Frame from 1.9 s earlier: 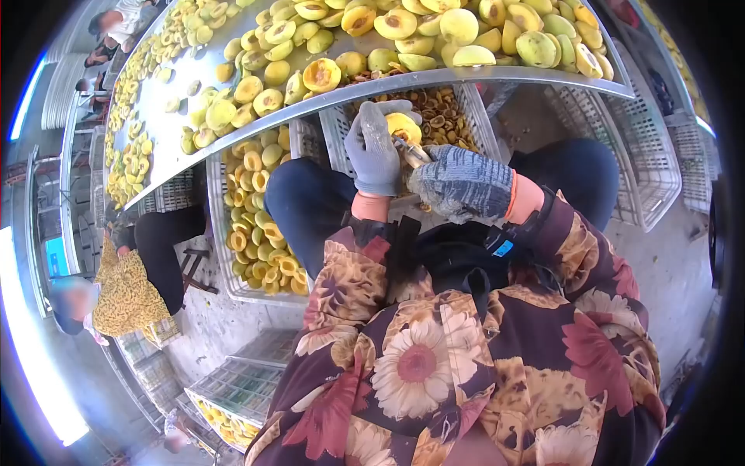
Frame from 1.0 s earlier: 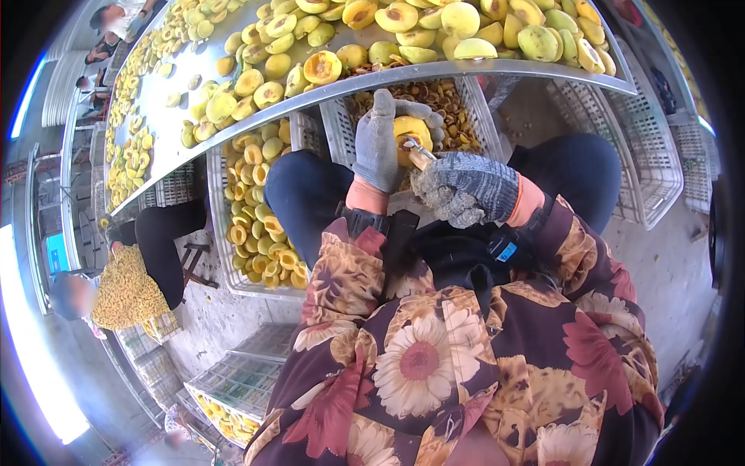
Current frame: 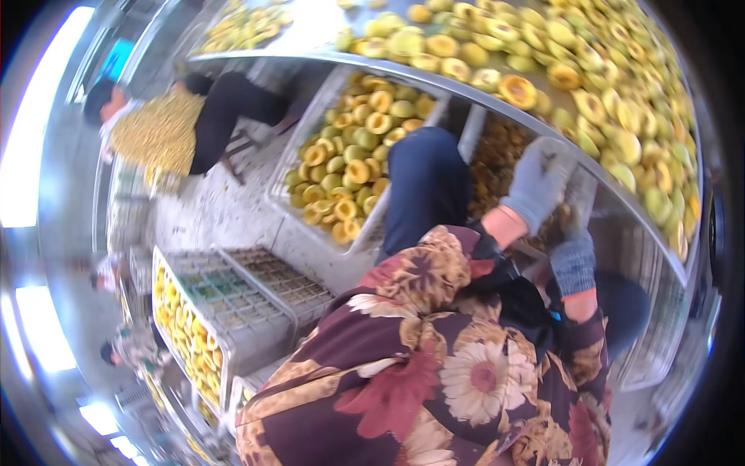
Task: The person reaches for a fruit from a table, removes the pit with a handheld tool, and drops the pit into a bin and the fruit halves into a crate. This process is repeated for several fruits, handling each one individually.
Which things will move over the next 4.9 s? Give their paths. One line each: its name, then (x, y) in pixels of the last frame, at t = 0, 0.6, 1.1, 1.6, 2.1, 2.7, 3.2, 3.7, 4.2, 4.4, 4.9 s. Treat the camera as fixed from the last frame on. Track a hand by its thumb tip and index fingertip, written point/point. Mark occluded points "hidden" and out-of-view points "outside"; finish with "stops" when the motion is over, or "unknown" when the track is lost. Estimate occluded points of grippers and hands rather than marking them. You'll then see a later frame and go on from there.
metal pitting tool with wooden handle: (567, 218) (555, 239) (549, 239) (570, 249) (592, 202) (566, 172) (582, 183) (583, 228) (565, 230) (554, 234) (572, 242)
yellow peach half: hidden hidden hidden hidden (553, 93) (567, 150) (580, 159) (497, 101) hidden hidden hidden
left hand: (567, 162)/(561, 150) (319, 128)/(309, 120) (332, 73)/(322, 67) (498, 63)/(476, 34) (536, 60)/(559, 83) (565, 128)/(573, 135) (577, 137)/(578, 135) (503, 107)/(502, 83) (329, 53)/(316, 50) (447, 15)/(435, 11) (491, 32)/(471, 18)
right hand: (553, 231)/(559, 217) (551, 246)/(559, 230) (545, 249)/(559, 240) (568, 257)/(578, 247) (587, 214)/(599, 199) (559, 192)/(572, 175) (585, 208)/(565, 211) (575, 238)/(582, 224) (561, 239)/(572, 235) (549, 243)/(559, 233) (566, 251)/(576, 237)

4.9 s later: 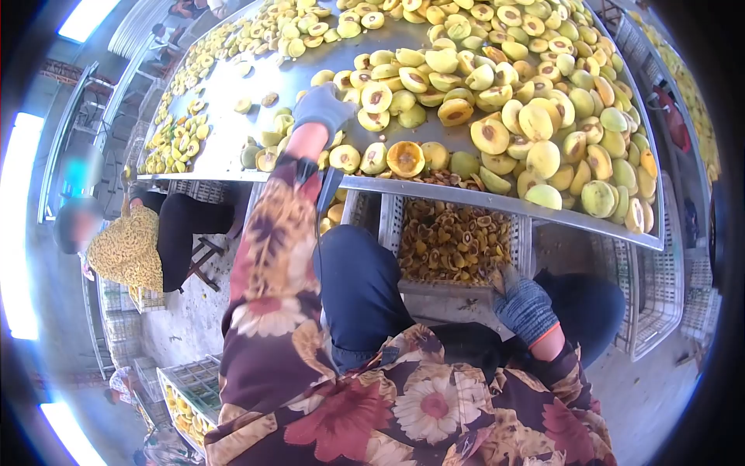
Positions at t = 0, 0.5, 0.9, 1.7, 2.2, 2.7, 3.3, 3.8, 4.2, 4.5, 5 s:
metal pitting tool with wooden handle: (498, 281) (469, 233) (460, 235) (451, 256) (452, 267) (466, 287) (489, 278) (479, 272) (489, 269) (499, 277) (496, 272)
pale green peach half: hidden (441, 215) (443, 226) (440, 246) (449, 248) (453, 235) hidden hidden hidden hidden hidden
left hand: (355, 109)/(336, 100) (420, 191)/(451, 195) (448, 227)/(443, 202) (418, 194)/(460, 224) (436, 199)/(466, 228) (417, 192)/(461, 203) (269, 228)/(269, 228) (256, 181)/(251, 179) (270, 114)/(270, 115) (315, 108)/(311, 108) (327, 83)/(325, 65)
right hand: (493, 292)/(503, 274) (462, 250)/(479, 222) (454, 260)/(472, 231) (459, 304)/(444, 288) (464, 302)/(448, 300) (469, 323)/(465, 311) (486, 289)/(498, 269) (473, 283)/(487, 267) (486, 280)/(501, 268) (495, 283)/(511, 278) (492, 275)/(505, 269)

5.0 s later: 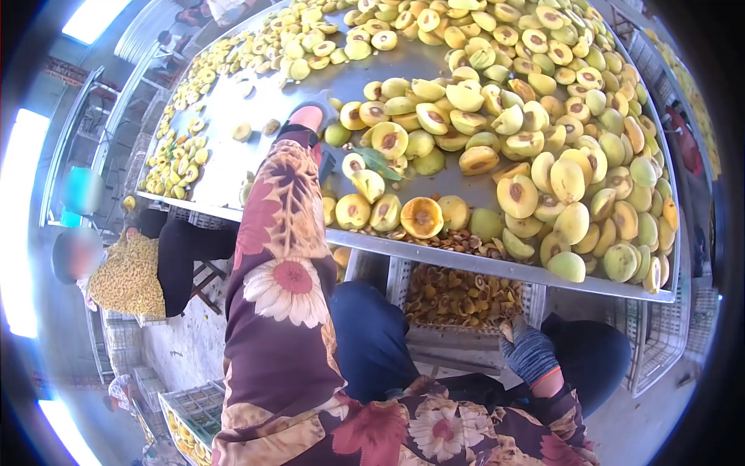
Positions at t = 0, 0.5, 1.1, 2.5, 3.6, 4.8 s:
metal pitting tool with wooden handle: (508, 331) (499, 333) (480, 345) (468, 343) (489, 382) (476, 356)
yellow peach half: hidden (372, 152) (447, 324) (456, 330) (495, 374) (478, 337)
left hand: (334, 114)/(331, 92) (374, 179)/(376, 154) (448, 339)/(462, 300) (423, 300)/(465, 299) (516, 345)/(529, 335) (491, 295)/(505, 326)
right hand: (504, 334)/(517, 327) (494, 341)/(504, 324) (463, 365)/(476, 344) (456, 375)/(461, 363) (492, 393)/(477, 403) (474, 400)/(462, 386)

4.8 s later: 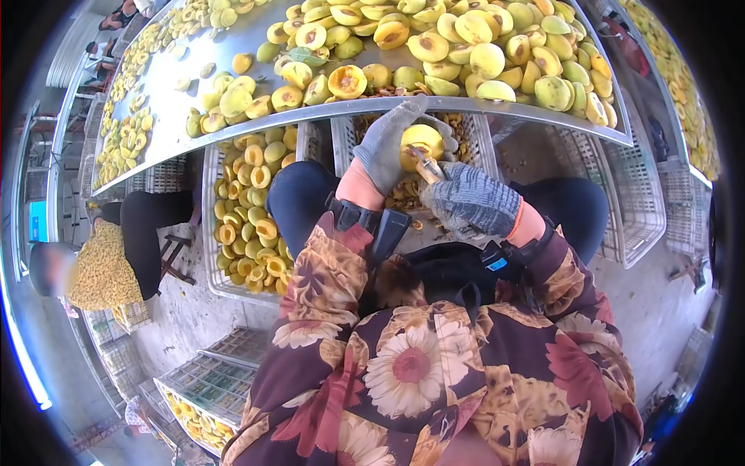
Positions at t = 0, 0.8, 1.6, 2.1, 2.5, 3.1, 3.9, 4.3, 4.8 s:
metal pitting tool with wooden handle: (426, 169) (433, 183) (445, 198) (442, 204) (442, 207) (439, 194) (465, 153) (429, 153) (420, 147)
yellow-green peach half: (310, 36) (310, 36) (310, 36) (310, 36) (310, 36) (310, 36) (403, 104) (399, 129) (402, 136)
left hand: (415, 98)/(443, 130) (409, 104)/(437, 112) (216, 185)/(218, 184) (217, 152)/(218, 152) (227, 146)/(222, 149) (281, 41)/(279, 37) (398, 91)/(412, 92) (368, 108)/(397, 102) (404, 124)/(408, 113)
right hand: (443, 220)/(425, 211) (435, 206)/(429, 185) (445, 211)/(452, 186) (437, 219)/(452, 200) (442, 218)/(448, 203) (438, 201)/(446, 186) (461, 167)/(469, 148) (427, 171)/(444, 144) (420, 169)/(433, 144)

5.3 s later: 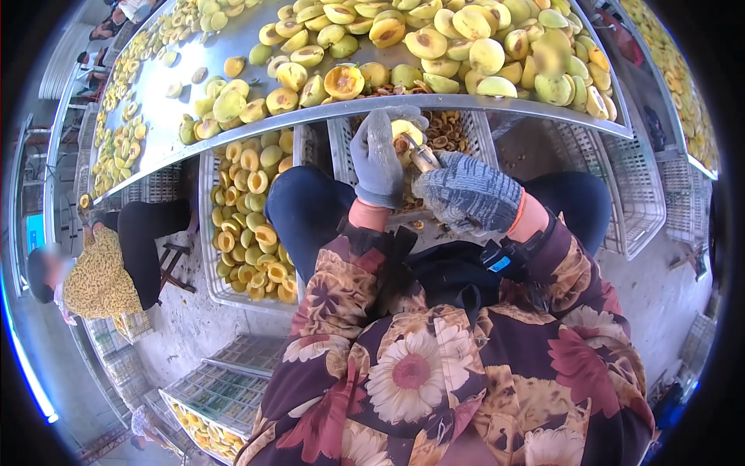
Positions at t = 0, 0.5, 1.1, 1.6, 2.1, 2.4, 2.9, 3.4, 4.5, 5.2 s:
metal pitting tool with wooden handle: (420, 156) (425, 162) (437, 175) (448, 172) (475, 173) (462, 191) (451, 193) (449, 200) (409, 79) (407, 91)
yellow-green peach half: (405, 137) (417, 142) (428, 152) (441, 146) (326, 136) hidden hidden hidden hidden hidden
orange-yellow peach half: hidden hidden hidden hidden hidden hidden hidden hidden (328, 43) (395, 75)
left hand: (400, 122)/(409, 113) (403, 107)/(432, 124) (408, 106)/(449, 140) (408, 103)/(458, 125) (315, 141)/(314, 117) (220, 188)/(214, 181) (218, 156)/(213, 161) (199, 91)/(196, 95) (323, 37)/(341, 25) (381, 58)/(393, 57)
right hand: (440, 204)/(428, 195) (445, 216)/(428, 202) (458, 224)/(442, 212) (467, 196)/(448, 205) (476, 189)/(481, 169) (461, 203)/(467, 179) (448, 204)/(460, 187) (450, 213)/(458, 195) (415, 98)/(420, 64) (416, 117)/(418, 87)

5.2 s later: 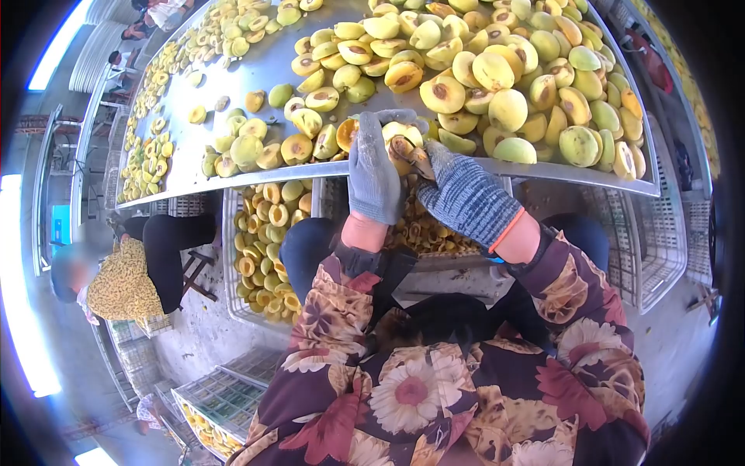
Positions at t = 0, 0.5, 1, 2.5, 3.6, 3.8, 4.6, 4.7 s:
metal pitting tool with wooden handle: (416, 157) (425, 184) (424, 194) (432, 222) (418, 224) (422, 226) (431, 184) (444, 146)
orange-yellow peach half: (400, 144) (413, 163) (415, 158) hidden hidden hidden hidden hidden
pale yellow peach half: (296, 108) (296, 108) (296, 108) (296, 108) (296, 108) (296, 108) (294, 64) (348, 99)
left hand: (385, 128)/(401, 121) (381, 120)/(420, 139) (375, 113)/(426, 128) (237, 183)/(234, 185) (213, 192)/(215, 200) (206, 169)/(204, 176) (303, 63)/(301, 59) (351, 91)/(353, 81)
right hand: (423, 188)/(429, 151) (423, 217)/(427, 200) (451, 244)/(426, 236) (433, 232)/(433, 206) (422, 237)/(427, 214) (430, 241)/(433, 219) (435, 200)/(434, 174) (439, 171)/(443, 149)

